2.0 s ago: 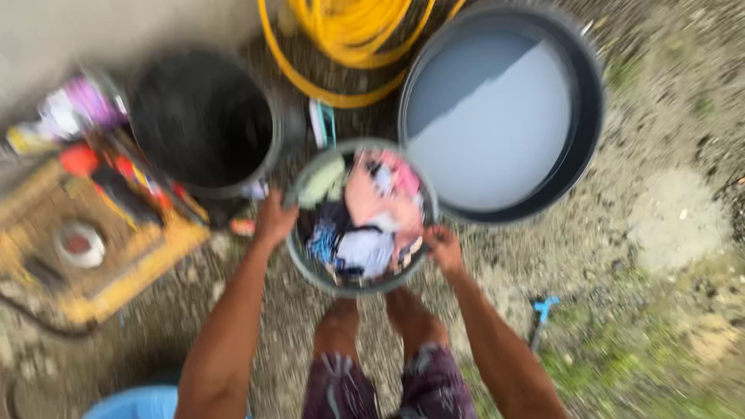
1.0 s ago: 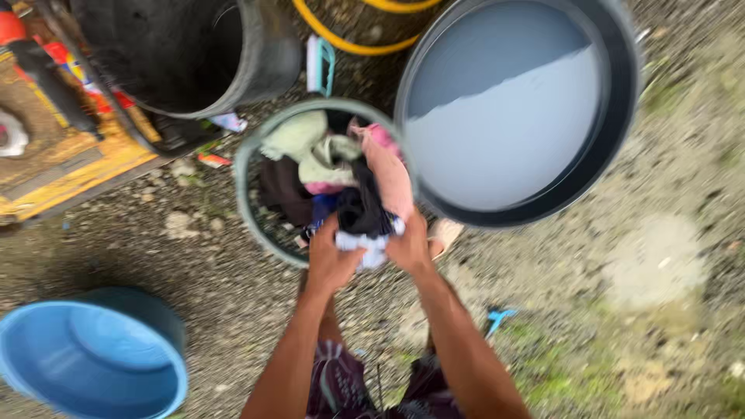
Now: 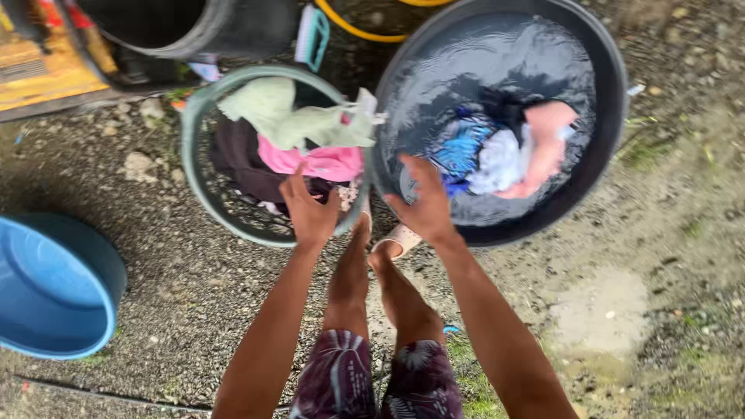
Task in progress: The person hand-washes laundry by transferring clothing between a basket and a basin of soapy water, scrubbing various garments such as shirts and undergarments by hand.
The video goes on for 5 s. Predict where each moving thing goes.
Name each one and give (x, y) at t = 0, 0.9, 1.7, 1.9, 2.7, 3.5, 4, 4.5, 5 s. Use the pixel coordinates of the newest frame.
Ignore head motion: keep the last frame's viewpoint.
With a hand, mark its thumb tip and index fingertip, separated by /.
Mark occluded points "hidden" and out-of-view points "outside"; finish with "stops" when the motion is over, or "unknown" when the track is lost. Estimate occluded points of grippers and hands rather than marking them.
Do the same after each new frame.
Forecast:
bunch of pale green bra, pink and dark clothes: (291, 140) (259, 175) (530, 181) (494, 149) (470, 91) (470, 91) (470, 91) (461, 89) (451, 74)
blue dotted garment: hidden hidden (263, 139) (263, 139) (311, 160) (465, 135) (468, 160) (483, 122) (490, 51)
left hand: (335, 194)/(303, 163) (267, 215)/(252, 200) (500, 225)/(480, 193) (476, 179)/(457, 156) (314, 179)/(301, 172) (427, 194)/(431, 143) (438, 179)/(441, 163) (437, 145)/(441, 130) (445, 121)/(450, 80)
right hand: (390, 199)/(410, 158) (280, 208)/(282, 175) (543, 235)/(565, 206) (497, 191)/(515, 153) (338, 199)/(341, 155) (465, 207)/(472, 154) (474, 176)/(490, 164) (492, 140)/(496, 110) (486, 110)/(481, 70)

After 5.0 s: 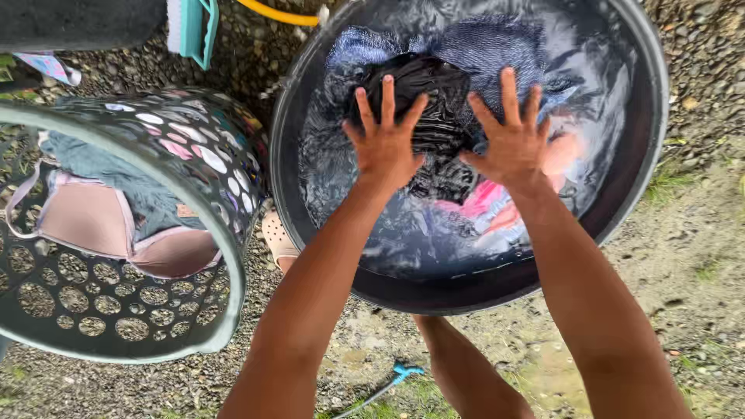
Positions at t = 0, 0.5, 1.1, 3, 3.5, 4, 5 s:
cream bra: hidden hidden hidden (287, 215) (430, 286) (554, 157) (554, 157)
bunch of black and turquoise clothes: hidden hidden hidden (126, 212) (126, 212) (142, 210) (143, 238)
left hand: (414, 159)/(423, 99) (407, 122)/(424, 90) (236, 306)/(211, 287) (308, 274)/(299, 244) outside (215, 234)/(139, 192) (168, 297)/(133, 267)
right hand: (472, 146)/(469, 92) (495, 158)/(501, 114) (267, 329)/(273, 293) (469, 274)/(495, 235) (535, 394)/(570, 361) (256, 345)/(247, 294) (189, 274)/(188, 225)

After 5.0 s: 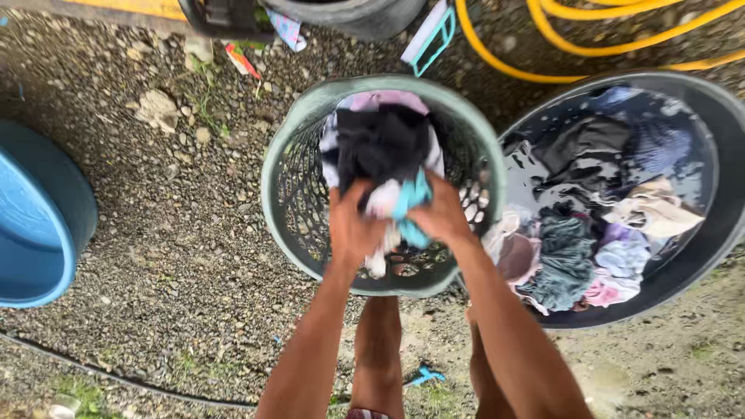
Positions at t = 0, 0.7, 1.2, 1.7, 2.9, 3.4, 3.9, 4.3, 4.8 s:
bunch of black and turquoise clothes: (384, 169) (646, 275) (605, 245) (605, 245) hidden (593, 281) (622, 223) (557, 205) (595, 199)
bunch of light pink and dark clothes: (384, 102) (384, 102) (384, 102) (404, 131) (627, 265) (625, 231) (596, 180) (553, 171) (581, 157)
left hand: (390, 217)/(377, 186) (637, 353)/(631, 295) (426, 206)/(402, 182) (404, 187)/(377, 127) (625, 330)/(647, 285) (476, 280)/(499, 239) (566, 266)/(567, 214) (499, 205)/(517, 174) (508, 184)/(511, 158)
right hand: (403, 207)/(411, 172) (632, 328)/(657, 301) (451, 253)/(467, 206) (413, 187)/(408, 125) (602, 312)/(641, 293) (574, 282)/(600, 259) (544, 264)/(577, 230) (524, 230)/(545, 211) (576, 246)/(589, 222)

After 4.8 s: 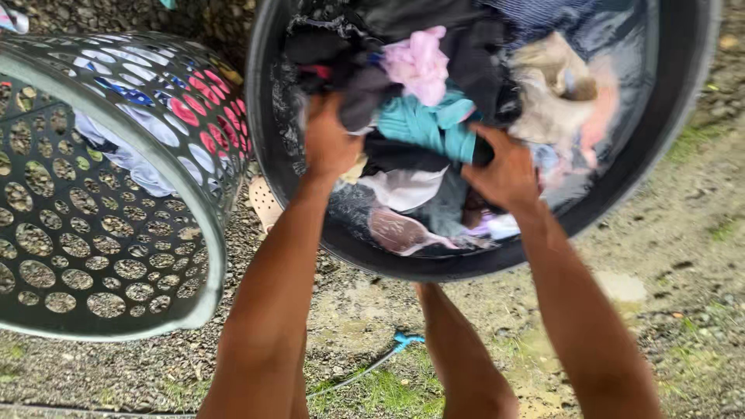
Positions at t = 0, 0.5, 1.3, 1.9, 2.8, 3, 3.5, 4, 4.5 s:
bunch of black and turquoise clothes: (428, 126) (436, 175) (453, 183) (453, 183) (393, 178) (383, 201) (383, 201) (383, 201) hidden
bunch of light pink and dark clothes: (402, 70) (445, 65) (445, 65) (398, 100) (390, 98) stops
bunch of pale blue, navy and grey clothes: (128, 122) (128, 122) (128, 122) (128, 122) (128, 122) (128, 122) (128, 122) (187, 179) (424, 352)
left hand: (358, 132)/(342, 100) (397, 193)/(369, 136) (435, 220)/(455, 174) (405, 150)/(403, 112) (396, 183)/(378, 163) (401, 247)/(397, 219) (213, 191)/(148, 145) (222, 187)/(218, 163) outside
right hand: (467, 172)/(472, 137) (404, 222)/(406, 206) (486, 181)/(500, 157) (474, 124)/(506, 79) (435, 192)/(436, 167) (408, 232)/(415, 194) (143, 220)/(97, 161) (176, 203)/(192, 150) (409, 299)/(405, 258)

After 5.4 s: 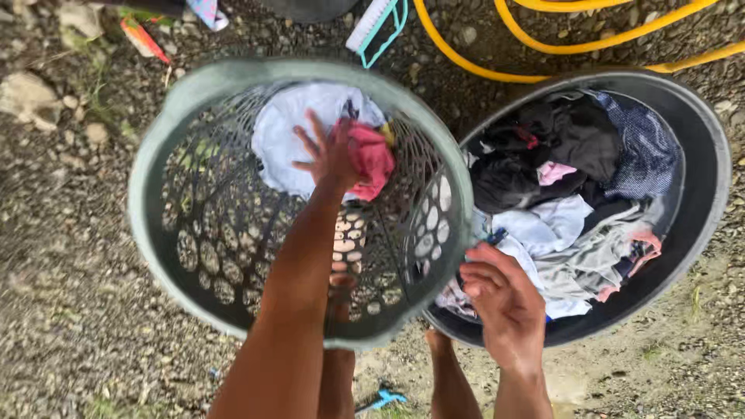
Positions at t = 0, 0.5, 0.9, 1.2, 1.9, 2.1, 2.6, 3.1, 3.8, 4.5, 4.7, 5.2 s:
bunch of red, yellow and pale blue clothes: (343, 149) (342, 237) outside outside (559, 371) stops
bunch of grey, blue and dark green clothes: hidden (302, 165) (302, 165) (302, 165) (302, 165) (325, 156) outside outside (581, 358) (594, 285) (563, 260) (535, 261)
left hand: (359, 164)/(351, 115) (335, 266)/(328, 238) outside outside (348, 184)/(338, 135) (333, 166)/(336, 140) outside outside/(525, 393) (463, 270)/(480, 230) (473, 281)/(456, 222) (457, 248)/(436, 219) (459, 240)/(450, 221)
right hand: (471, 287)/(484, 249) (446, 325)/(470, 285) (539, 413)/(568, 366) (596, 414)/(621, 376) (456, 292)/(472, 255) (461, 282)/(476, 249) (499, 335)/(497, 303) (574, 394)/(583, 373) (535, 322)/(575, 298) (508, 294)/(565, 261) (497, 284)/(552, 255) (494, 271)/(526, 247)

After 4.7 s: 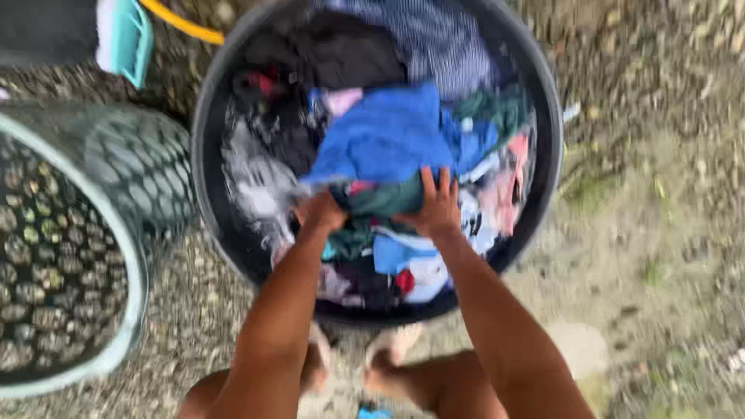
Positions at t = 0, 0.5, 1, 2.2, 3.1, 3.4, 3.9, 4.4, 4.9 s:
bunch of black and turquoise clothes: hidden (318, 256) (318, 256) (318, 256) (318, 256) (318, 256) (318, 256) (318, 256) (287, 193)
bunch of grey, blue and dark green clothes: (384, 157) (383, 176) (371, 176) (385, 179) (389, 172) (387, 182) (397, 160) (408, 147) (452, 124)
left hand: (355, 209)/(329, 194) (357, 201)/(346, 189) (330, 216)/(332, 189) (365, 189)/(323, 135) (360, 181)/(339, 133) (329, 221)/(325, 191) (332, 232)/(324, 203) (326, 205)/(322, 191) (312, 213)/(301, 183)
right hand: (396, 220)/(426, 164) (404, 211)/(424, 173) (424, 181)/(442, 152) (403, 140)/(418, 97) (334, 106)/(341, 53) (344, 130)/(355, 98) (377, 196)/(387, 166) (401, 179)/(405, 159) (396, 221)/(398, 201)

